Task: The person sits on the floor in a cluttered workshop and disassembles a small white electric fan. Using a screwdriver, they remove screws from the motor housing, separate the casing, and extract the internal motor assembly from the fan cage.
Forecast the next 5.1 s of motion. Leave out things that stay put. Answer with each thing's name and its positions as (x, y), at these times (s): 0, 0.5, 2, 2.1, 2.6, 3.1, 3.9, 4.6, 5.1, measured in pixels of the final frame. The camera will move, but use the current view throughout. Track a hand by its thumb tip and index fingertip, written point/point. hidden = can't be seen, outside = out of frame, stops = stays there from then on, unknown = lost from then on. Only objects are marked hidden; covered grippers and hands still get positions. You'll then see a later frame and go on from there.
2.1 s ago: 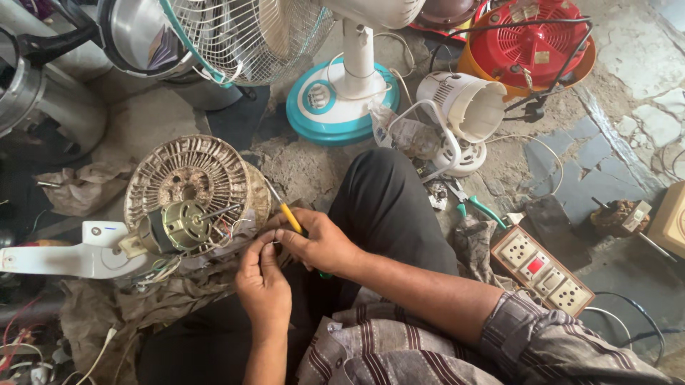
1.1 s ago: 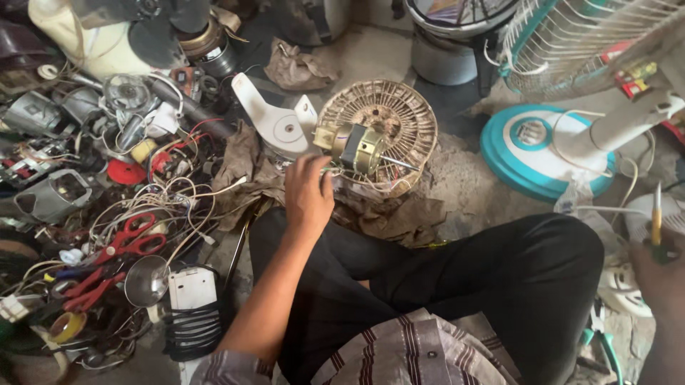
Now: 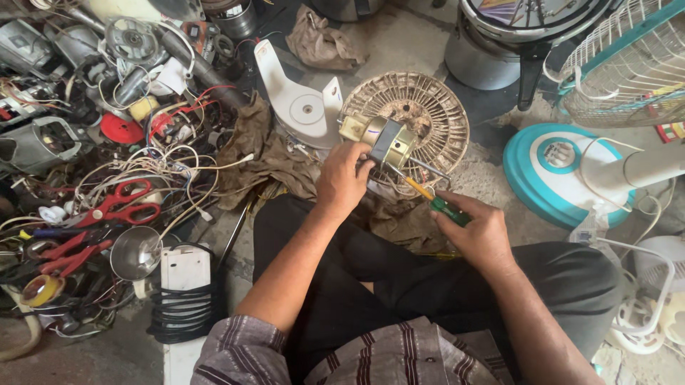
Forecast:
green and yellow screwdriver: (432, 199) (431, 198) (441, 186) (441, 193) (451, 180) (452, 175) (447, 178) (473, 188) (398, 176)
rotor with steel shaft: (424, 165) (423, 165) (429, 164) (431, 167) (430, 151) (430, 150) (428, 159) (435, 159) (435, 159)
thin metal screw: hidden hidden hidden hidden hidden hidden hidden (348, 166) (352, 193)
left hand: (372, 164)/(366, 150) (373, 165)/(365, 152) (377, 161)/(372, 150) (379, 163)/(373, 151) (383, 162)/(376, 154) (373, 162)/(374, 153) (368, 163)/(367, 154) (351, 164)/(350, 158) (355, 195)/(351, 189)
right hand: (436, 214)/(442, 193) (434, 215)/(439, 193) (454, 199)/(452, 180) (472, 189)/(470, 175) (500, 182)/(485, 177) (493, 173)/(484, 167) (491, 181)/(478, 175) (496, 219)/(486, 200) (401, 184)/(398, 162)

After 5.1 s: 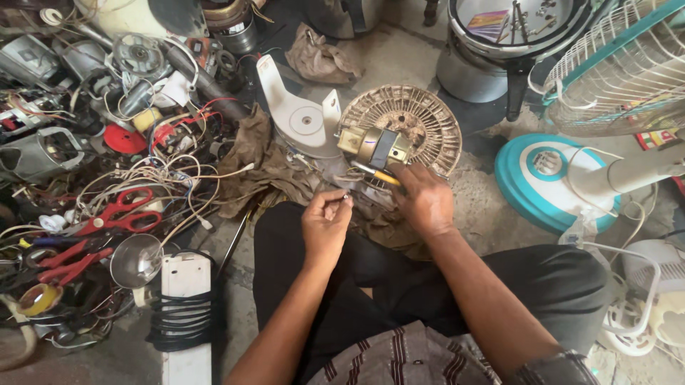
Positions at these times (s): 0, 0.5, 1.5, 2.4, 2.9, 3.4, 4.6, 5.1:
green and yellow screwdriver: (392, 181) (430, 200) (436, 210) (435, 211) (436, 215) (430, 223) (435, 214) (440, 212)
thin metal screw: (346, 197) (393, 196) (406, 208) (407, 219) (405, 221) (404, 225) (409, 217) (416, 217)
left hand: (349, 199)/(345, 193) (384, 196)/(388, 187) (401, 213)/(402, 203) (399, 221)/(404, 219) (398, 223)/(399, 221) (398, 227)/(402, 220) (403, 215)/(407, 211) (410, 222)/(412, 212)
right hand: (395, 188)/(392, 167) (412, 208)/(419, 198) (414, 211)/(425, 205) (416, 221)/(423, 204) (412, 220)/(415, 208) (413, 225)/(415, 216) (420, 219)/(424, 205) (424, 206)/(428, 226)

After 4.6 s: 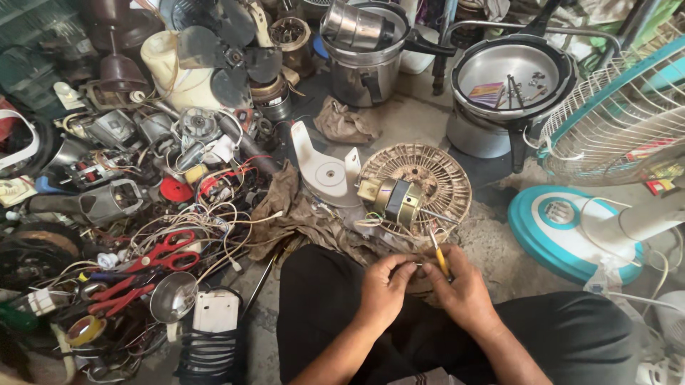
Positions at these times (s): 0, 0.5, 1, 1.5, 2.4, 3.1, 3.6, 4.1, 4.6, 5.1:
green and yellow screwdriver: (442, 262) (448, 261) (445, 265) (446, 266) (413, 337) stops
motor stator with white cable: (396, 199) (396, 199) (396, 199) (396, 199) (396, 199) (403, 213) (421, 253) (420, 284) (403, 278) (391, 273)
round metal motor front cover: (410, 205) (410, 205) (410, 205) (410, 205) (410, 205) (420, 219) (435, 228) (446, 266) (513, 213) (446, 210)
motor rear cover with gearbox: (376, 191) (376, 191) (376, 191) (376, 191) hidden hidden (417, 277) hidden hidden hidden
rotor with steel shaft: (433, 214) (433, 214) (433, 214) (433, 214) (433, 214) (445, 225) (443, 202) (463, 253) (414, 268) (396, 260)
left hand: (413, 265)/(417, 260) (419, 270)/(420, 261) (415, 271)/(418, 263) (413, 271)/(417, 262) (393, 236)/(400, 186) (401, 236)/(413, 191) (427, 255)/(422, 219) (427, 306)/(421, 258) (413, 308)/(394, 254) (402, 299)/(375, 249)
right hand: (428, 267)/(431, 254) (433, 256)/(439, 276) (430, 258)/(435, 278) (430, 260)/(424, 253) (664, 318)/(669, 306) (661, 330)/(664, 321) (498, 253)/(494, 221) (446, 299)/(437, 240) (552, 201)/(514, 189) (468, 205)/(450, 205)

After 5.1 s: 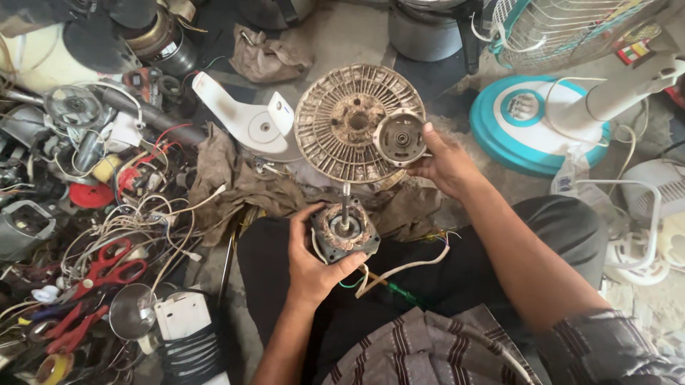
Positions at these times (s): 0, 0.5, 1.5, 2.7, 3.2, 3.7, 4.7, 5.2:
motor stator with white cable: (345, 231) (351, 224) (390, 200) (338, 199) (349, 202) (346, 201) (293, 180) (295, 200)
motor rear cover with gearbox: hidden hidden (403, 235) (373, 225) (375, 227) (378, 232) (375, 253) (396, 224)
rotor with steel shaft: (346, 217) (345, 208) (392, 179) (310, 178) (313, 182) (310, 179) (249, 177) (320, 212)
left hand: (361, 258)/(324, 206) (362, 248)/(329, 196) (408, 216)/(375, 173) (328, 193)/(331, 184) (346, 204)/(336, 189) (339, 212)/(330, 184) (291, 186)/(272, 171) (298, 203)/(297, 189)
right hand: (428, 125)/(410, 129) (433, 126)/(433, 120) (403, 235)/(393, 199) (400, 211)/(372, 200) (393, 216)/(370, 199) (399, 223)/(373, 220) (407, 255)/(383, 250) (415, 219)/(399, 207)

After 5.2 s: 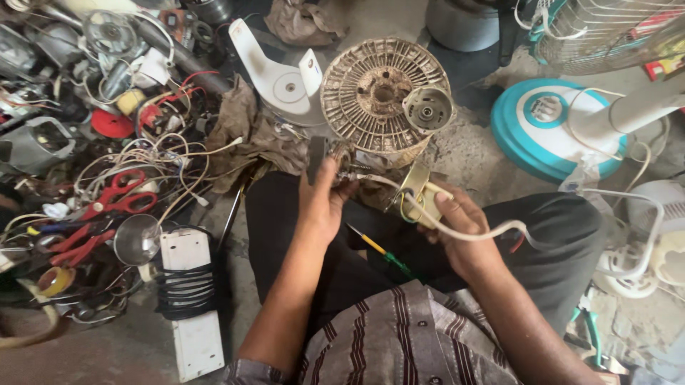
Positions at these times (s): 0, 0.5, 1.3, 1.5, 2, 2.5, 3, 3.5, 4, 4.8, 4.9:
motor stator with white cable: (324, 160) (324, 165) (282, 154) (299, 156) (319, 161) (336, 167) (351, 172) (353, 172) (361, 181) (508, 184) (504, 184)
motor rear cover with gearbox: (423, 198) (413, 207) (543, 203) (465, 183) (436, 193) stops
rotor with steel shaft: (349, 175) (349, 165) (292, 151) (312, 164) (326, 167) (305, 143) (317, 145) (316, 148) (329, 163) (388, 119) (398, 107)
left hand: (328, 163)/(327, 150) (344, 173)/(332, 166) (269, 158)/(278, 144) (261, 151)/(299, 143) (289, 145)/(312, 145) (312, 154)/(330, 147) (330, 157)/(341, 156) (322, 157)/(336, 151) (324, 158)/(350, 158) (399, 128)/(391, 113) (407, 117)/(392, 103)
right hand: (442, 196)/(425, 184) (428, 212)/(425, 198) (565, 211)/(545, 194) (472, 191)/(480, 174) (426, 180)/(436, 169) (353, 181)/(355, 187) (359, 177)/(360, 190) (352, 186)/(371, 157) (355, 199)/(374, 167) (532, 193)/(510, 177) (526, 194)/(507, 180)

